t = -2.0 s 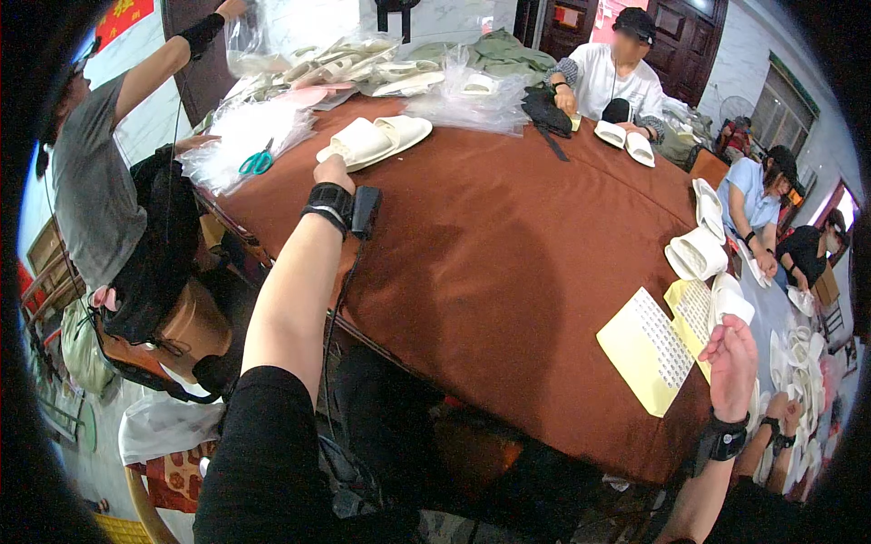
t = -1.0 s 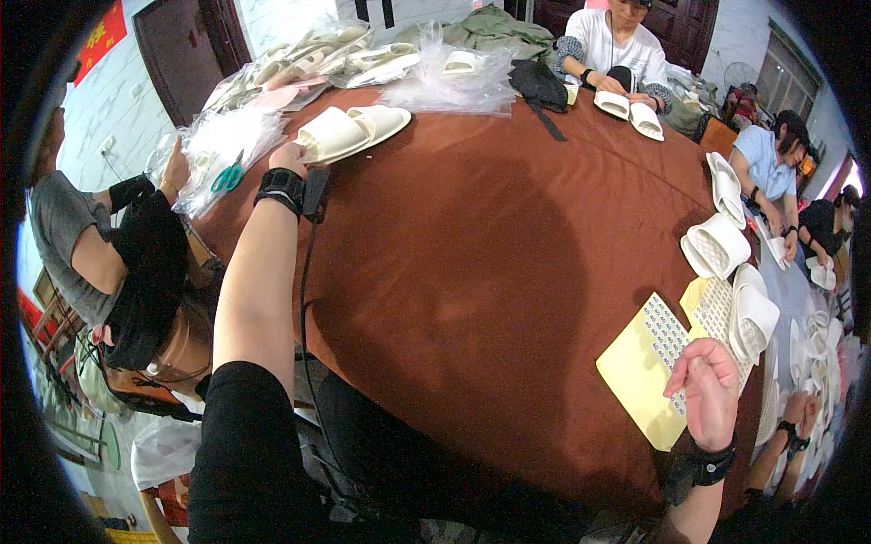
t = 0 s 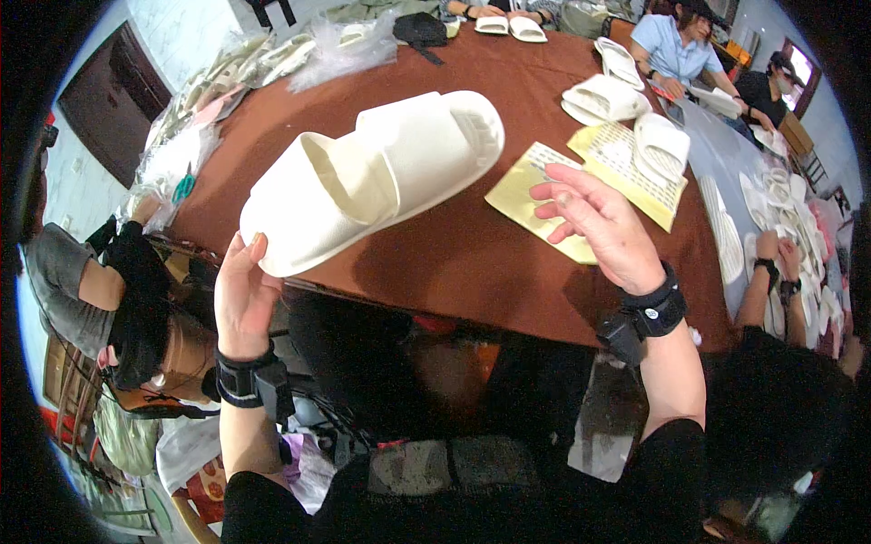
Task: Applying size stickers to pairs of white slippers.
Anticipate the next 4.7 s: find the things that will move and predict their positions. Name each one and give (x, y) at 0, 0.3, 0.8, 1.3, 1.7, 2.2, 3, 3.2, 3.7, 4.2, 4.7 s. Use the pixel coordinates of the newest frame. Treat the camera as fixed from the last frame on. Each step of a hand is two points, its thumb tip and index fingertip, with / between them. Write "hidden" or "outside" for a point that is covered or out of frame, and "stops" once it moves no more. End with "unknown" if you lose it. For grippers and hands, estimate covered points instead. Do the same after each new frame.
white slipper: (333, 197) (416, 264) (392, 251) (370, 212) (368, 203) stops
white slipper: (419, 154) (536, 246) (540, 225) (473, 183) (458, 202) stops
left hand: (259, 233)/(266, 211) (328, 277)/(327, 248) (287, 249)/(292, 236) (320, 125)/(328, 117) (351, 203)/(354, 182) (437, 267)/(444, 246) stops
right hand: (565, 195)/(547, 174) (604, 267)/(579, 248) (616, 210)/(594, 209) (523, 98)/(513, 97) (578, 153)/(566, 135) (589, 222)/(582, 201) (586, 223)/(577, 199) (586, 223)/(580, 197) (586, 224)/(578, 194) stops

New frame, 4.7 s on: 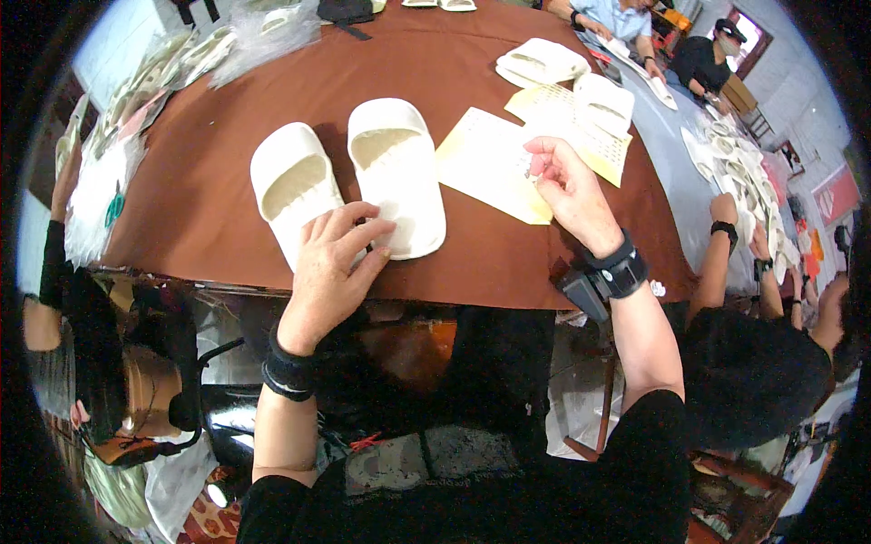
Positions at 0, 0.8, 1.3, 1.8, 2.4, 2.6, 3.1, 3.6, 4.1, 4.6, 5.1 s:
white slipper: (298, 190) (298, 190) (298, 190) (298, 190) (298, 190) (298, 190) (298, 190) (298, 190) (302, 201) (322, 204) (323, 188)
white slipper: (397, 177) (397, 177) (397, 177) (397, 177) (403, 177) (406, 177) (438, 185) (488, 205) (406, 226) (386, 219) (366, 206)
small round size 40 sticker: (531, 175) (405, 190) (404, 189) (404, 189) (404, 189) (402, 191) (421, 222) (465, 219) (370, 225) (340, 208) hidden
left hand: (376, 251)/(383, 227) (383, 252)/(389, 227) (383, 253)/(389, 227) (384, 252)/(388, 227) (383, 256)/(390, 228) (385, 257)/(389, 229) (380, 257)/(391, 230) (315, 221)/(323, 198) (264, 182)/(264, 164) (283, 199)/(270, 177) (278, 196)/(270, 182)
right hand: (540, 184)/(525, 151) (419, 170)/(394, 165) (420, 164)/(394, 155) (431, 150)/(404, 130) (372, 124)/(382, 96) (373, 126)/(387, 100) (455, 138)/(455, 97) (563, 168)/(562, 173) (520, 226)/(494, 215) (499, 242)/(464, 209) (418, 225)/(398, 188)

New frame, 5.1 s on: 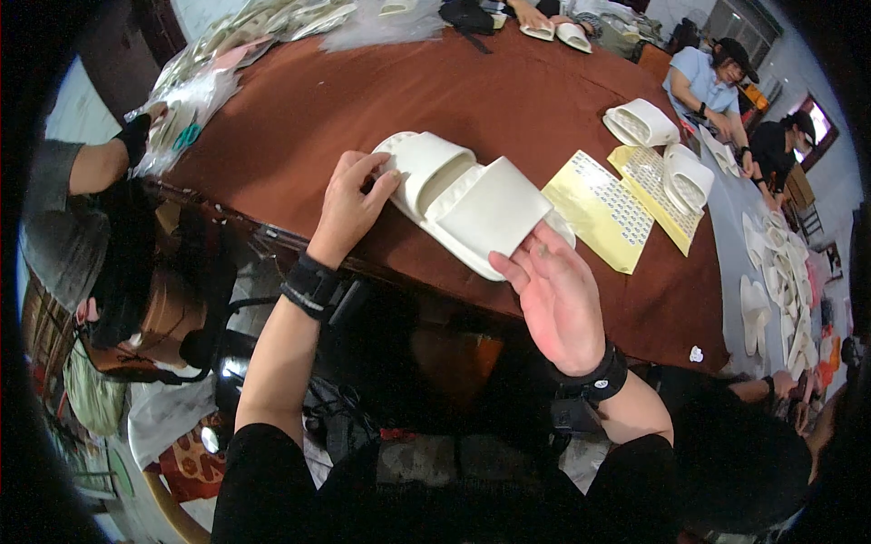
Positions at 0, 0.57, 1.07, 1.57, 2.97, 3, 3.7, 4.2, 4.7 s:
white slipper: (490, 212) (481, 203) (493, 208) (508, 223) (508, 223) (508, 223) (508, 223) (509, 210) (494, 217)
left hand: (390, 175)/(383, 159) (383, 166)/(383, 158) (380, 166)/(383, 163) (413, 97)/(428, 95) (469, 119)/(475, 111) (472, 131)/(477, 124) (436, 171)/(444, 163) (380, 150)/(378, 144) (381, 152)/(380, 143)
right hand: (541, 244)/(522, 206) (535, 226)/(515, 192) (560, 264)/(562, 219) (425, 329)/(428, 271) (549, 184)/(519, 177) (568, 163)/(538, 157) (612, 146)/(608, 142) (559, 188)/(548, 182) (541, 217)/(530, 175)

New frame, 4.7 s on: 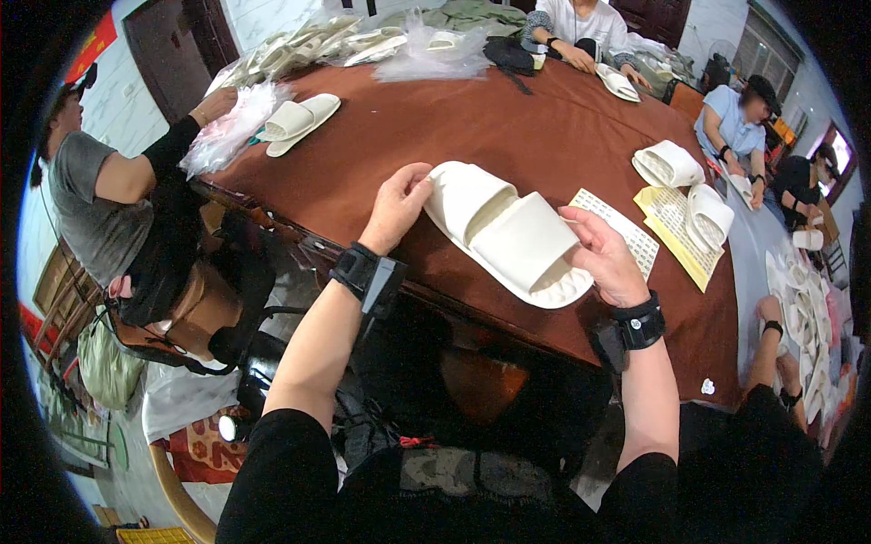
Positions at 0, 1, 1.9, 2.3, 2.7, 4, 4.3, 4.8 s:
white slipper: (472, 207) (459, 203) (676, 140) (754, 222) (737, 254) (743, 281) stops
white slipper: (527, 246) (531, 247) (704, 195) (749, 242) (745, 268) (749, 299) stops
left hand: (429, 182)/(428, 173) (419, 180)/(418, 155) (414, 176)/(424, 174) (417, 182)/(426, 180) (416, 184)/(426, 183) (357, 133)/(365, 138) (292, 138)/(294, 146) (264, 140)/(270, 147)
right hand: (569, 250)/(561, 212) (566, 249)/(552, 208) (724, 218)/(725, 197) (758, 256)/(766, 251) (743, 268)/(741, 268) (696, 203)/(694, 183) (673, 197)/(670, 178) (654, 210)/(650, 202)

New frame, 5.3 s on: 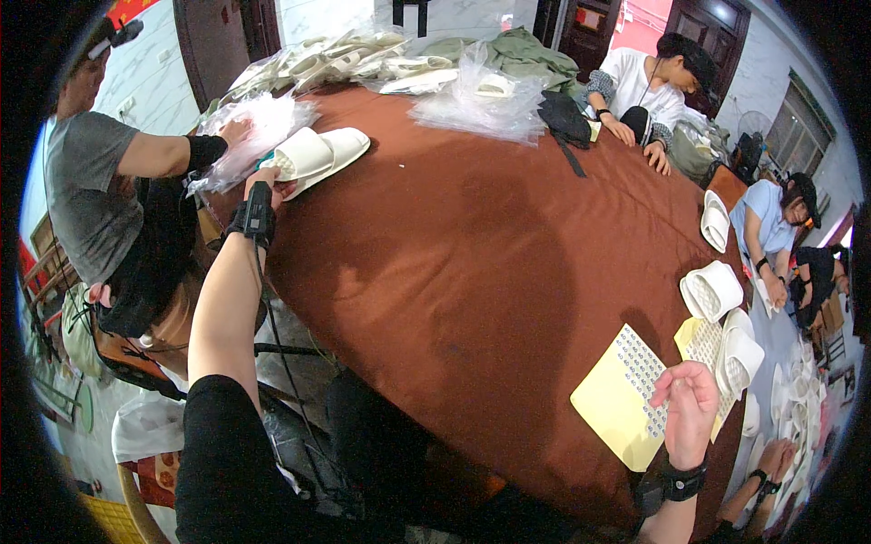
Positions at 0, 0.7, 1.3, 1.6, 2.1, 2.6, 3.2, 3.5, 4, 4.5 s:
white slipper: (302, 158) (503, 266) (557, 346) (527, 324) (480, 329) (510, 343) stops
white slipper: (340, 150) (571, 262) (612, 333) (613, 337) (614, 361) (600, 359) (556, 349) stops
small round size 45 sticker: hidden hidden hidden hidden (588, 407) (575, 408) (575, 393) stops
left hand: (277, 168)/(281, 167) (424, 256)/(445, 246) (480, 328)/(498, 309) (428, 288)/(443, 271) (403, 203)/(417, 199) (488, 206)/(484, 187) (522, 427)/(555, 399) (528, 431)/(548, 418) (526, 436)/(551, 424) (524, 437)/(550, 422)
right hand: (678, 379)/(674, 375) (655, 379)/(659, 348) (659, 381)/(657, 349) (677, 376)/(673, 347) (704, 357)/(697, 350) (691, 361)/(685, 343) (653, 386)/(646, 336) (657, 381)/(643, 360) (660, 377)/(649, 359) (649, 381)/(641, 362)

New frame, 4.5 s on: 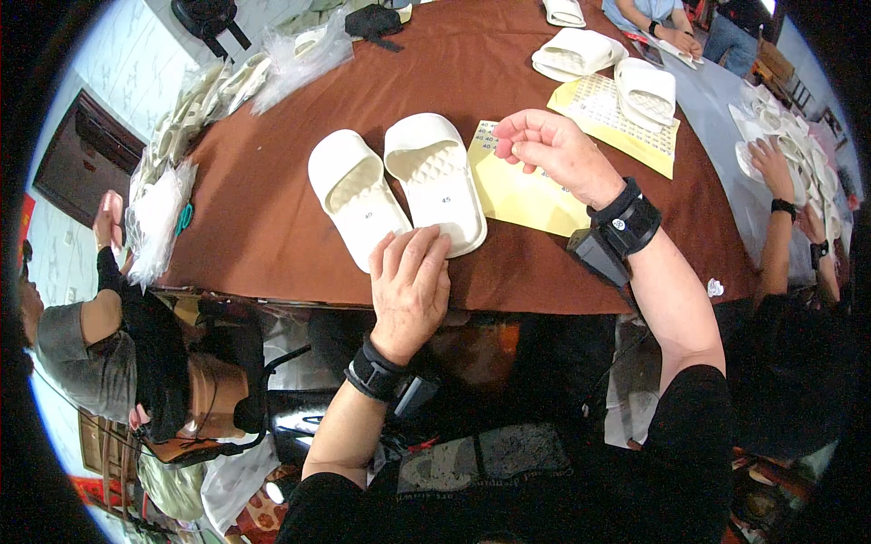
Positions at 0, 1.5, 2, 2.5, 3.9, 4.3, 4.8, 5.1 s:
small round size 45 sticker: (446, 200) (446, 200) (446, 200) hidden (445, 200) (445, 200) (496, 179) (494, 194)
right hand: (514, 147)/(497, 137) (459, 190)/(437, 179) (454, 192)/(434, 177) (449, 185)/(434, 176) (451, 188)/(440, 177) (450, 188)/(439, 179) (497, 167)/(489, 158) (495, 181)/(487, 176)

